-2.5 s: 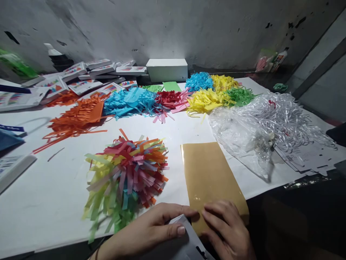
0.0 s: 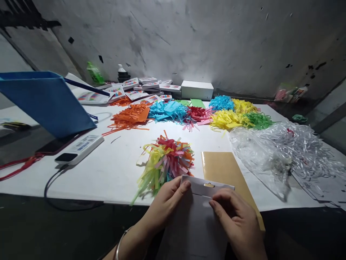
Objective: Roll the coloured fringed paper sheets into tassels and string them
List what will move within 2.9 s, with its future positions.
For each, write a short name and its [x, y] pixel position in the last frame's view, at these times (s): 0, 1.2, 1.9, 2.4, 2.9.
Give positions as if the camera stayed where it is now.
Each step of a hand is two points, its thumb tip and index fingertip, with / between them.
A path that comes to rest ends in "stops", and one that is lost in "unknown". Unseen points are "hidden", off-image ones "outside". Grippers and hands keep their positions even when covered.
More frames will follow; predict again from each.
white printed packaging box: [196, 220] [196, 221] [130, 187] [100, 171] [103, 167]
multicoloured fringed paper bundle: [167, 162] [167, 162] [167, 162] [165, 165] [161, 182]
left hand: [191, 181]/[189, 196] [186, 185]/[193, 191] outside/[16, 170] [130, 186]/[131, 169] [123, 181]/[127, 158]
right hand: [212, 198]/[212, 204] [210, 205]/[228, 180] unknown

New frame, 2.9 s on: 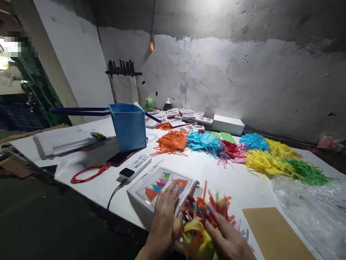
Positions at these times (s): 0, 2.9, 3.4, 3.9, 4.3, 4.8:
white printed packaging box: [162, 191] outside outside outside outside outside
multicoloured fringed paper bundle: [208, 224] outside outside hidden hidden hidden
left hand: [174, 210]/[182, 186] outside outside/[215, 257] outside/[233, 246] outside outside

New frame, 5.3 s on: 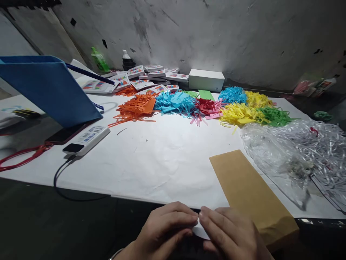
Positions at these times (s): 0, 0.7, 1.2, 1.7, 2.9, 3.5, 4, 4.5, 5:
tan glossy sticker sheet: [250, 195] [250, 195] [250, 195] [250, 195] [250, 195] [246, 193] [238, 188] [233, 178] [236, 179]
white printed packaging box: [200, 231] [188, 239] [181, 246] [205, 232] [214, 233] [202, 229] [184, 205] [209, 227] [205, 226]
left hand: [188, 232]/[203, 224] [195, 259]/[199, 213] outside/[189, 200] [201, 241]/[198, 232] [196, 224]/[208, 224] [194, 197]/[198, 204] [190, 168]/[190, 166] [220, 218]/[223, 214] [219, 220]/[223, 213]
right hand: [211, 247]/[201, 219] [216, 238]/[200, 226] unknown

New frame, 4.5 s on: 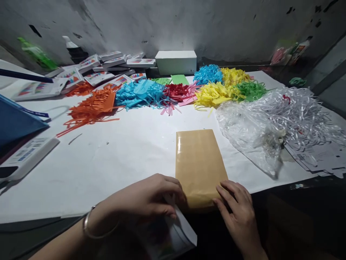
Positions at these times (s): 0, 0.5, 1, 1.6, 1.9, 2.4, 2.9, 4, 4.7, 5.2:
tan glossy sticker sheet: [200, 168] [204, 168] [206, 172] [207, 168] [207, 169] [208, 169] [208, 169] [179, 181] stops
white printed packaging box: [165, 233] [165, 231] [165, 231] [169, 232] [169, 235] [169, 235] [169, 236] [113, 259] [134, 252] [134, 249]
left hand: [179, 219]/[187, 211] [180, 220]/[189, 208] [179, 229]/[194, 206] [182, 226]/[195, 208] [182, 226]/[194, 210] [183, 225]/[195, 209] [181, 226]/[196, 209] [125, 217]/[130, 218] [147, 215]/[152, 216] [152, 213]/[157, 204]
right hand: [218, 197]/[216, 189] [216, 197]/[213, 188] [202, 195]/[201, 184] [210, 200]/[201, 198] [209, 198]/[201, 201] [210, 200]/[205, 207] [210, 203]/[202, 207] unknown

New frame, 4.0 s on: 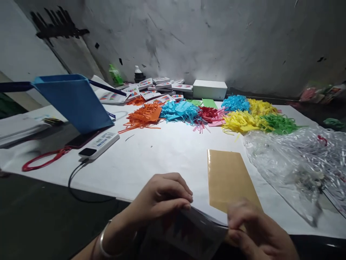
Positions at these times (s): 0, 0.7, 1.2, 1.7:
white printed packaging box: [187, 233] [190, 240] [189, 238] [192, 210]
left hand: [191, 205]/[194, 208] [197, 212]/[200, 214] [198, 212]/[201, 206] [166, 166]/[168, 158]

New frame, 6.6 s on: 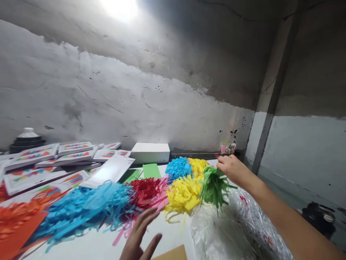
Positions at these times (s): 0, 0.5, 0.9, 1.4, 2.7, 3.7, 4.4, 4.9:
green fringed paper bundle: [215, 186] outside outside outside outside outside outside outside
left hand: [157, 234]/[159, 213] outside outside outside outside outside outside outside
right hand: [222, 168]/[219, 171] outside outside outside outside outside [236, 255]/[230, 248] unknown

